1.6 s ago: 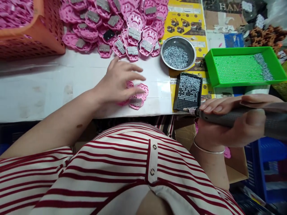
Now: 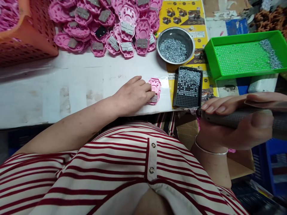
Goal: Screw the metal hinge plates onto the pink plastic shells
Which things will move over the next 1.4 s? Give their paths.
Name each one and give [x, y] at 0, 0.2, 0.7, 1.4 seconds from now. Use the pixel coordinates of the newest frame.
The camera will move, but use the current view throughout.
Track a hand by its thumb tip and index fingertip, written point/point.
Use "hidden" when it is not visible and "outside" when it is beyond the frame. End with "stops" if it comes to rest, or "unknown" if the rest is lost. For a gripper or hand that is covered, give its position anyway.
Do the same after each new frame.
left hand: [148, 95]/[153, 93] [148, 96]/[153, 93] [153, 99]/[152, 96] [152, 91]/[152, 93]
right hand: [263, 112]/[231, 112] [261, 112]/[234, 110] [262, 113]/[254, 101] [251, 105]/[252, 96]

